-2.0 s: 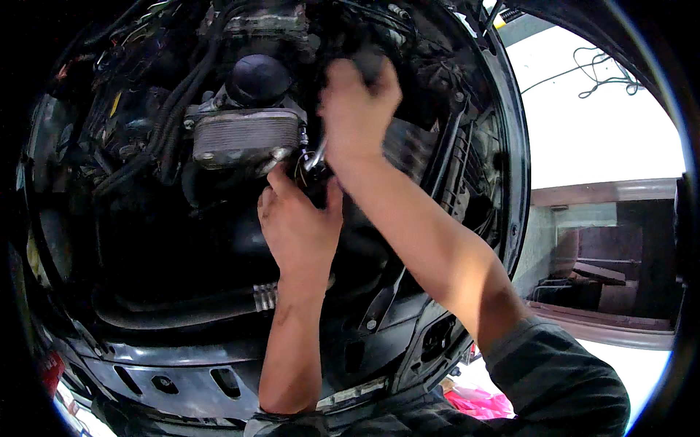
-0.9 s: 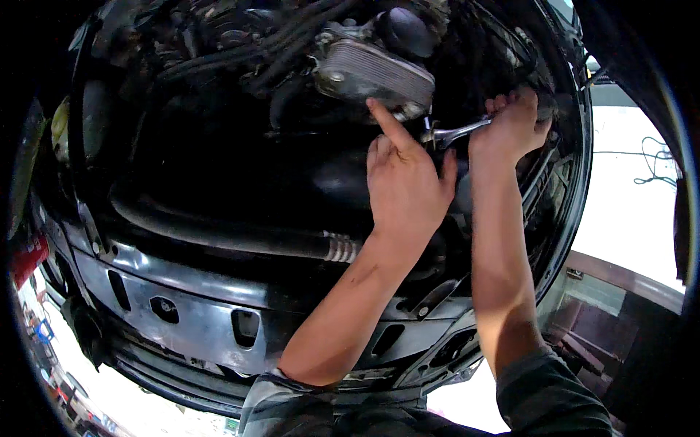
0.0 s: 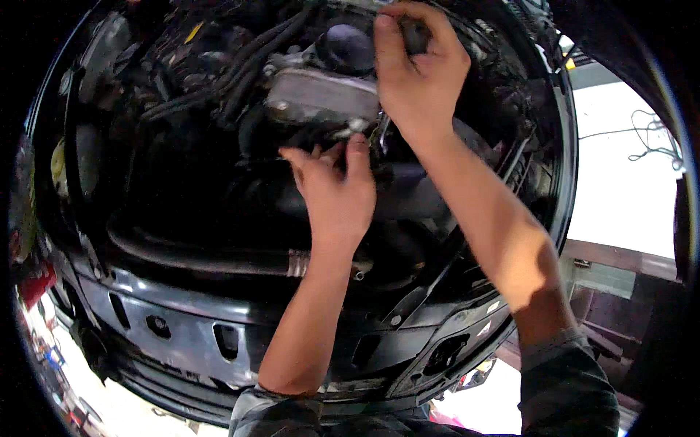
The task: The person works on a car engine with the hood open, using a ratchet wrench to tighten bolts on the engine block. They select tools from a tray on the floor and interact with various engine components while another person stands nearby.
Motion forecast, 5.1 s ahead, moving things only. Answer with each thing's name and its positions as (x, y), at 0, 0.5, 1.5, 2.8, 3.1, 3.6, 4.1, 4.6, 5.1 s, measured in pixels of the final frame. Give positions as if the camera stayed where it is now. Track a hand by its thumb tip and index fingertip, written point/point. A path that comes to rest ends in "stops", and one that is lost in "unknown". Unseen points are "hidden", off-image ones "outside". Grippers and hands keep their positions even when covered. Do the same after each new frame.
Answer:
ratchet wrench with dark grip: (386, 115) (436, 130) (430, 124) (353, 125) (432, 141) (362, 126) (438, 151) (423, 130) (409, 119)
left hand: (353, 138)/(285, 147) (392, 162)/(362, 150) (386, 163)/(356, 150) (387, 161)/(358, 150) (383, 162)/(358, 152) (391, 161)/(358, 149) (391, 163)/(365, 148) (379, 163)/(349, 147) (385, 162)/(357, 151)
right hand: (392, 26)/(402, 21) (447, 121)/(466, 95) (437, 139)/(456, 106) (404, 115)/(406, 91) (439, 153)/(460, 137) (396, 108)/(395, 87) (443, 162)/(460, 146) (432, 136)/(447, 118) (433, 130)/(439, 109)

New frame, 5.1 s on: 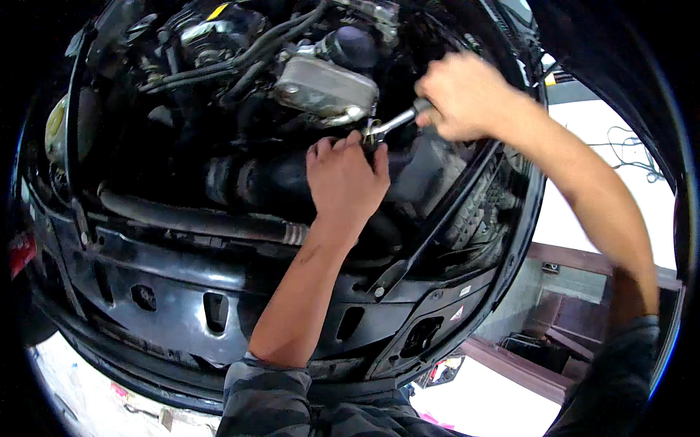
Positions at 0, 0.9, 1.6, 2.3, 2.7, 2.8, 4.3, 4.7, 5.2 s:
ratchet wrench with dark grip: (409, 115) (430, 128) (407, 111) (420, 116) (434, 114) (430, 117) (496, 267) outside outside
left hand: (384, 149)/(358, 138) (389, 154)/(364, 141) (385, 151)/(364, 141) (384, 152)/(364, 147) (380, 156)/(362, 149) (377, 155)/(357, 147) (375, 157)/(353, 139) outside outside
right hand: (429, 126)/(436, 109) (437, 140)/(458, 126) (430, 129)/(437, 113) (434, 128)/(433, 118) (432, 133)/(433, 122) (422, 136)/(432, 122) (485, 247)/(503, 226) outside/(401, 431) outside

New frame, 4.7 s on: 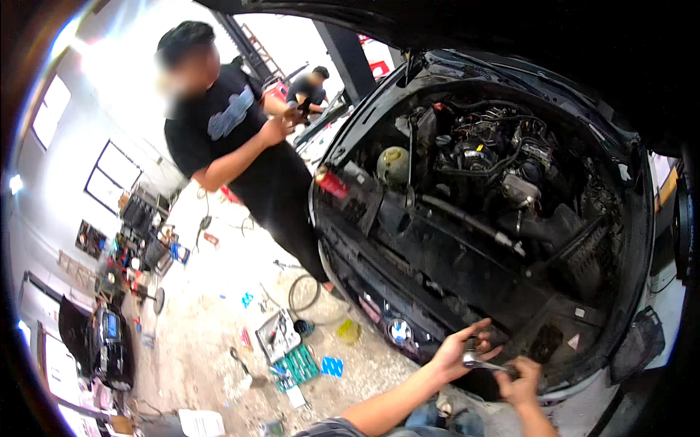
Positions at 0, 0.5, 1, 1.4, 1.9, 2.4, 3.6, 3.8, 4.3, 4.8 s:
ratchet wrench with dark grip: (491, 367) outside (309, 395) (297, 381) (300, 372) stops
crumpled white tissue: hidden hidden hidden hidden hidden hidden (626, 170) (626, 170) (606, 153) hidden
left hand: (477, 325)/(493, 322) (332, 414)/(349, 408) (326, 387)/(328, 396) (302, 369)/(291, 369) (343, 391)/(336, 384) (493, 357)/(465, 307) (637, 261)/(635, 247) (629, 244)/(623, 227) (626, 248)/(618, 235) (627, 247)/(619, 231)
right hand: (497, 371)/(511, 368) (437, 431)/(442, 418) (469, 423)/(473, 423) (448, 406)/(450, 407) (447, 436)/outside outside (648, 284)/(648, 280) (636, 190)/(637, 176) (607, 152)/(608, 142) (614, 146)/(613, 134)

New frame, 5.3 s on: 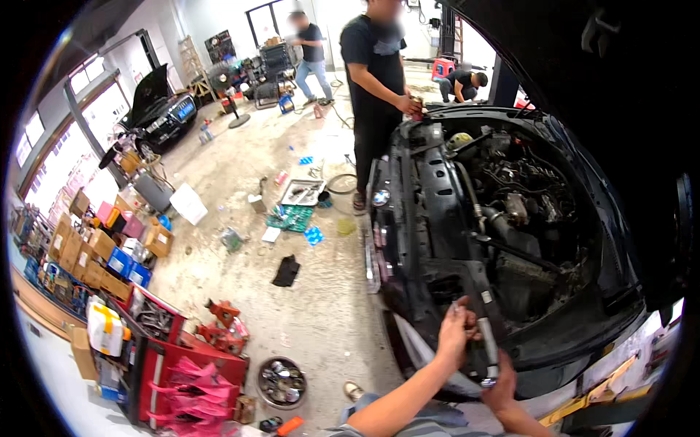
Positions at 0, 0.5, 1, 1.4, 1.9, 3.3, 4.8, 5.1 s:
white marker with green cap: (488, 339) (286, 361) (250, 314) (228, 247) (239, 219) (219, 196) (291, 190) (300, 190)
small ratchet wrench with black handle: (460, 319) (294, 368) (252, 326) (234, 262) (240, 226) (218, 200) (290, 191) (298, 192)
crumpled white tissue: hidden hidden (286, 346) (277, 231) (262, 195) (233, 184) (234, 213) (246, 222)
left hand: (463, 306)/(470, 299) (266, 316)/(279, 313) (228, 302)/(233, 300) (211, 231)/(219, 230) (255, 191)/(257, 192) (225, 180)/(229, 182) (233, 213)/(235, 215) (247, 224)/(248, 227)
right hand: (484, 377)/(499, 348) (308, 387)/(299, 356) (286, 334)/(284, 324) (282, 219)/(282, 218) (260, 189)/(260, 192) (230, 212)/(238, 206) (295, 200)/(301, 201) (302, 199)/(308, 200)

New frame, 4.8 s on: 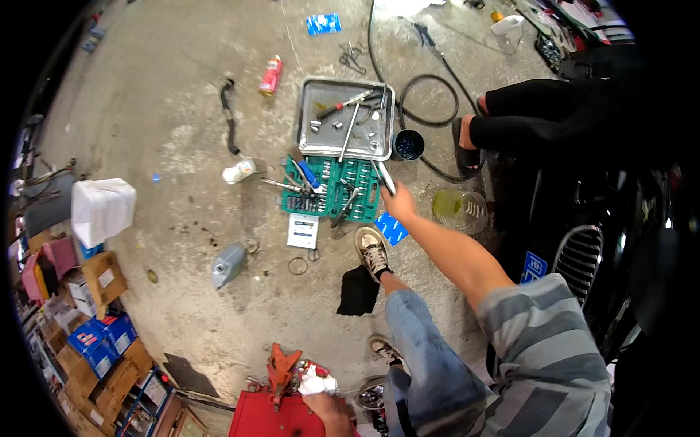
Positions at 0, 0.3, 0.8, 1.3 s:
white marker with green cap: (386, 178) (358, 120) (355, 118) hidden
small ratchet wrench with black handle: (380, 180) (354, 123) (348, 127) hidden
crumpled white tissue: (317, 381) (324, 344) hidden hidden
left hand: (308, 374)/(308, 367) (321, 336)/(322, 332) (339, 263)/(338, 261) (166, 435)/(161, 413)
right hand: (382, 187)/(393, 183) (355, 133)/(368, 133) (335, 253)/(335, 260) (342, 211)/(346, 201)

